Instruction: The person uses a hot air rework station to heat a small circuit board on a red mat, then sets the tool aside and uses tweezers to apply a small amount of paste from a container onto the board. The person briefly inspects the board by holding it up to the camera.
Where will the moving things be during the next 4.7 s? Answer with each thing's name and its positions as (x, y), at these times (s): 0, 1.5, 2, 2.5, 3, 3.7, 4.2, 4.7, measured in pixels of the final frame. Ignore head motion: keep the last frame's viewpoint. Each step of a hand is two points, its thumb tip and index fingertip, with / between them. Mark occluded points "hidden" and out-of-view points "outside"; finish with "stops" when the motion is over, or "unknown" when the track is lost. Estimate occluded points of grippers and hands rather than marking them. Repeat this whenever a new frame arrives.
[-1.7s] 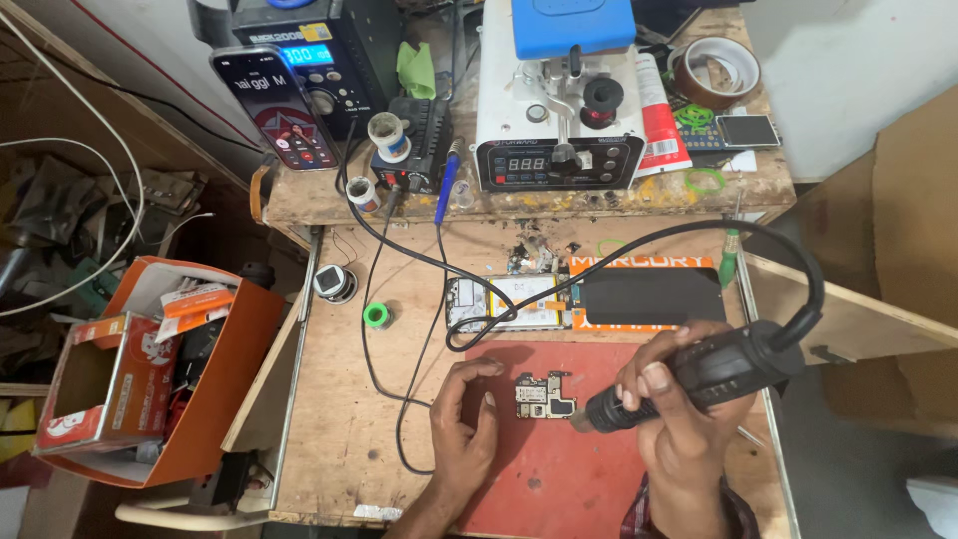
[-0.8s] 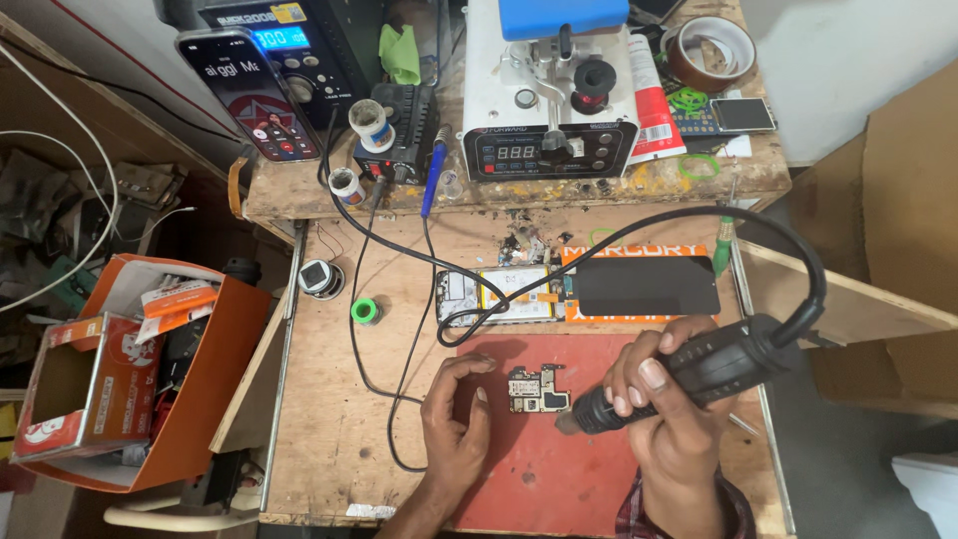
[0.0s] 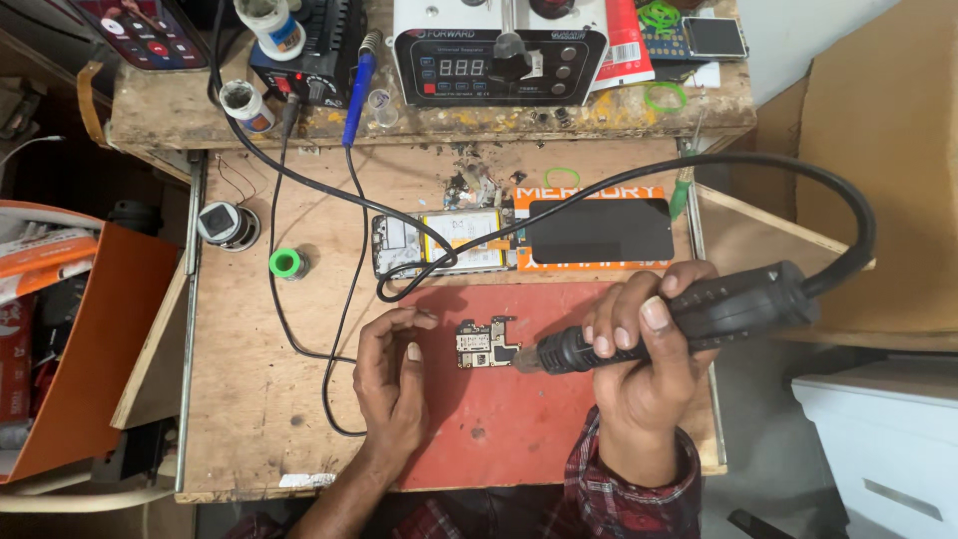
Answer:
black hot air gun: (681, 319) (658, 313) (654, 312) (628, 333) (630, 321) (628, 315) (637, 311) (680, 304)
left hand: (410, 348)/(412, 312) (402, 344)/(410, 313) (403, 343)/(411, 311) (404, 342)/(418, 316) (408, 341)/(418, 316) (408, 340)/(418, 316) (412, 339)/(422, 316) (475, 363)/(463, 300)
right hand: (650, 305)/(665, 294) (617, 332)/(644, 287) (621, 348)/(635, 285) (610, 377)/(612, 295) (612, 354)/(624, 284) (617, 356)/(622, 269) (626, 344)/(627, 270) (660, 339)/(665, 267)

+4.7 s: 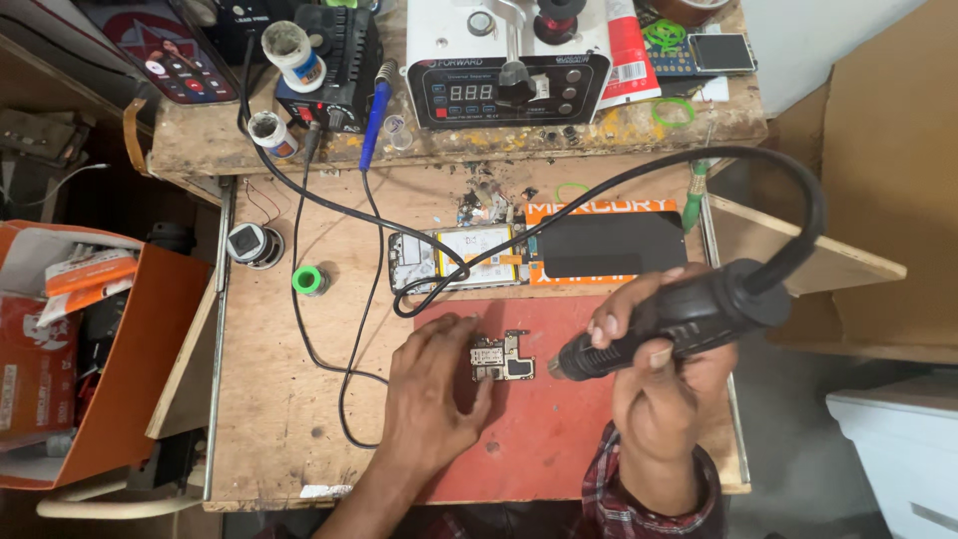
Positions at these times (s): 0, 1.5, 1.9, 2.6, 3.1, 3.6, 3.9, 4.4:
black hot air gun: (677, 317) (670, 344) (662, 354) (632, 384) (626, 398) (604, 411) (617, 417) (617, 405)
left hand: (484, 377)/(471, 316) (483, 420)/(478, 353) (436, 422)/(433, 372) (440, 419)/(426, 351) (443, 417)/(442, 340) (439, 421)/(442, 342) (436, 422)/(445, 344) (431, 420)/(444, 345)
right hand: (657, 353)/(664, 281) (636, 360)/(651, 310) (614, 342)/(637, 329) (594, 365)/(611, 357) (586, 375)/(607, 376) (554, 406)/(581, 384) (564, 420)/(595, 391) (567, 408)/(597, 380)

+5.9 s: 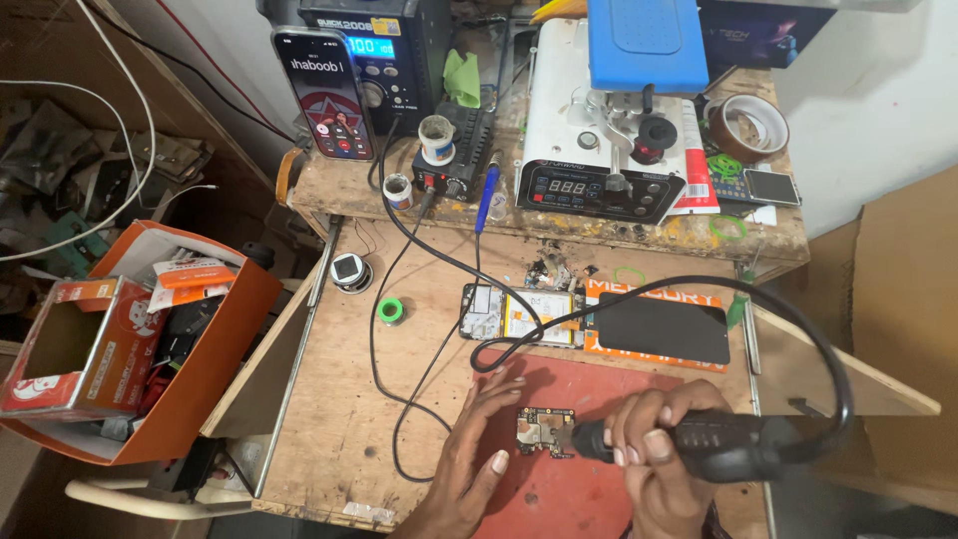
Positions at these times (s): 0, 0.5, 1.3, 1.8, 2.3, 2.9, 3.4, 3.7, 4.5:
black hot air gun: (689, 445) (697, 443) (692, 448) (690, 451) (693, 448) (709, 450) (695, 443) (698, 436) (684, 435)
right hand: (652, 431)/(669, 417) (675, 445)/(673, 424) (656, 438)/(670, 422) (649, 444)/(670, 424) (639, 431)/(669, 418) (656, 439)/(678, 421) (645, 426)/(674, 412) (656, 423)/(675, 407) (645, 421)/(666, 407)

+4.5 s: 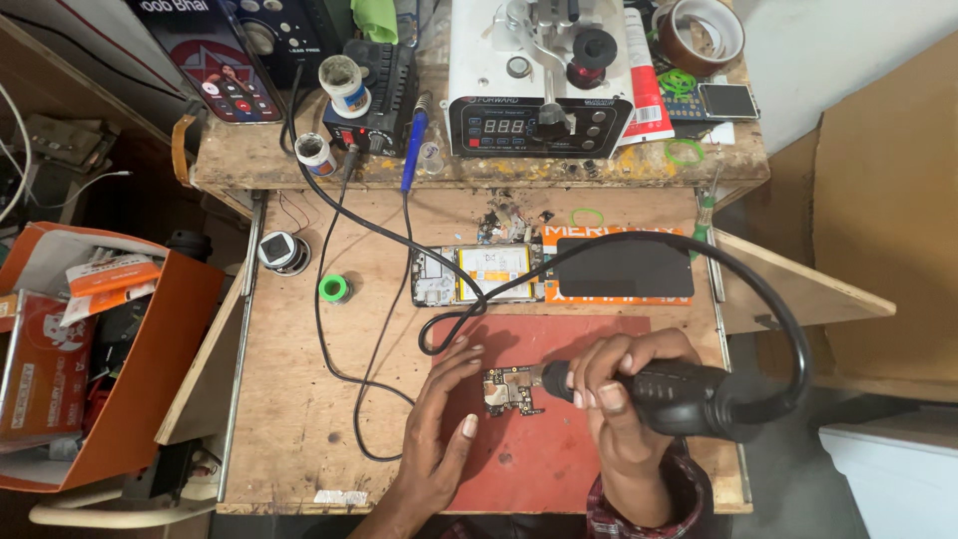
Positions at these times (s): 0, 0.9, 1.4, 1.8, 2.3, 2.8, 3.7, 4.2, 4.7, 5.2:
black hot air gun: (651, 394) (628, 396) (634, 390) (638, 391) (643, 412) (642, 401) (624, 392) (615, 388) (632, 392) (640, 393)
left hand: (473, 413)/(477, 363) (471, 418)/(471, 359) (471, 414)/(465, 355) (476, 415)/(449, 340) (474, 413)/(454, 342) (462, 407)/(461, 359) (461, 405)/(430, 347) stops
right hand: (607, 384)/(631, 363) (596, 405)/(608, 372) (613, 396)/(619, 362) (629, 407)/(622, 372) (585, 425)/(611, 382) (616, 425)/(618, 379) (585, 405)/(604, 365) (580, 412)/(594, 360) (594, 405)/(607, 367) (600, 401)/(620, 366)

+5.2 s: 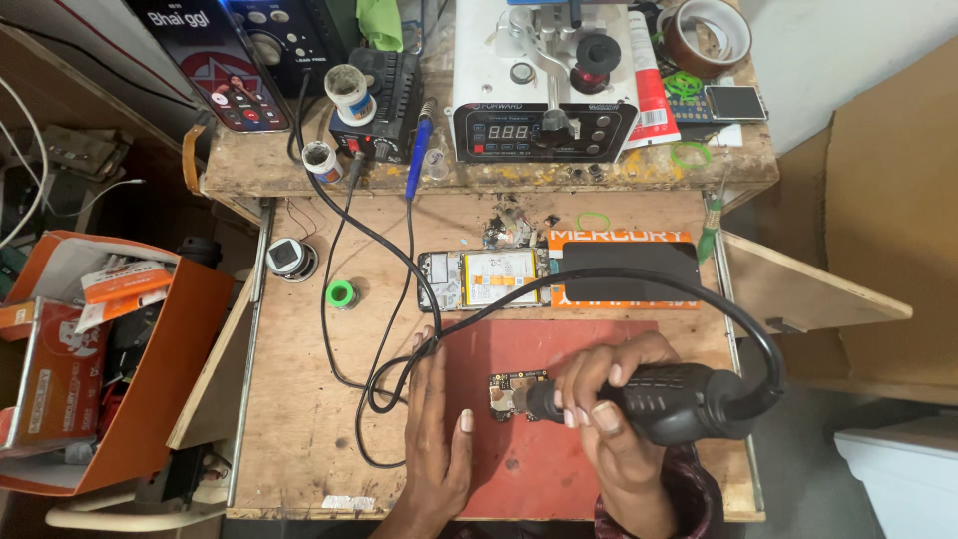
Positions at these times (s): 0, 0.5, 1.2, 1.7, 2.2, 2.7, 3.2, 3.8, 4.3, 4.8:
black hot air gun: (641, 401) (637, 406) (645, 404) (656, 406) (648, 411) (656, 408) (671, 398) (667, 398) (656, 399) (647, 404)
left hand: (464, 413)/(437, 358) (466, 410)/(442, 356) (470, 412)/(442, 355) (466, 414)/(422, 356) (435, 413)/(426, 362) (434, 414)/(429, 364) (433, 436)/(440, 364) (445, 428)/(431, 359) (449, 418)/(431, 357) (451, 419)/(442, 361)
right hand: (600, 409)/(620, 375) (593, 414)/(611, 379) (598, 388)/(629, 372) (599, 386)/(630, 373) (593, 399)/(622, 383) (607, 390)/(631, 378) (622, 382)/(648, 369) (617, 377)/(649, 365) (607, 388)/(634, 369) (599, 401)/(625, 373)

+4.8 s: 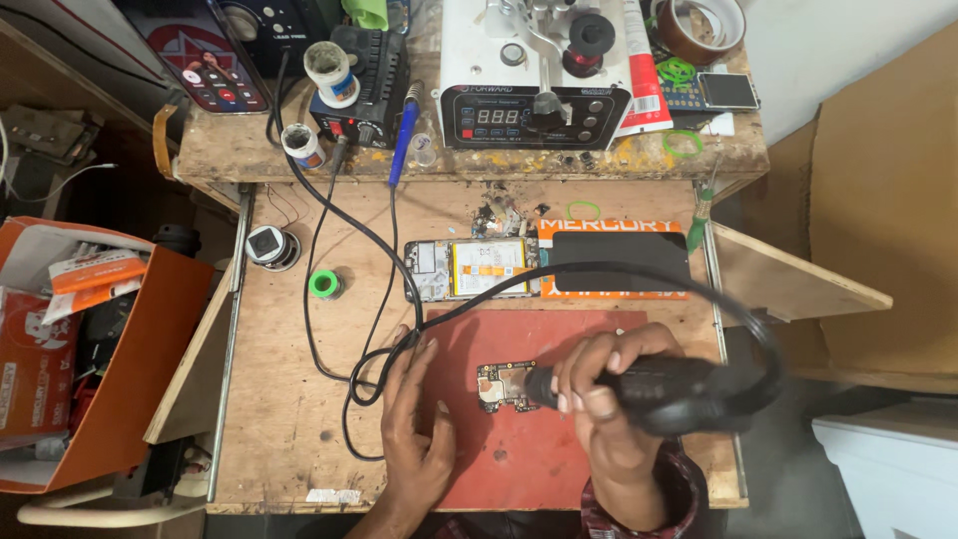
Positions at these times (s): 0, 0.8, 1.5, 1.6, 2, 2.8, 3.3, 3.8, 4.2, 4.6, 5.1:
black hot air gun: (641, 394) (631, 393) (618, 387) (620, 394) (629, 394) (652, 394) (645, 392) (645, 390) (646, 397) (628, 410) (633, 405)
left hand: (437, 408)/(429, 348) (439, 407)/(421, 344) (436, 394)/(425, 345) (434, 394)/(424, 345) (432, 394)/(421, 344) (434, 389)/(423, 341) (432, 393)/(416, 339) (434, 396)/(407, 342) (436, 393)/(413, 342) (442, 394)/(433, 346) (441, 395)/(435, 347)
right hand: (593, 391)/(619, 362) (596, 397)/(613, 359) (609, 425)/(608, 357) (597, 432)/(607, 361) (617, 436)/(610, 363) (632, 436)/(634, 367) (604, 427)/(622, 359) (616, 428)/(615, 363) (603, 423)/(624, 367) (560, 431)/(596, 371) (586, 436)/(606, 372)

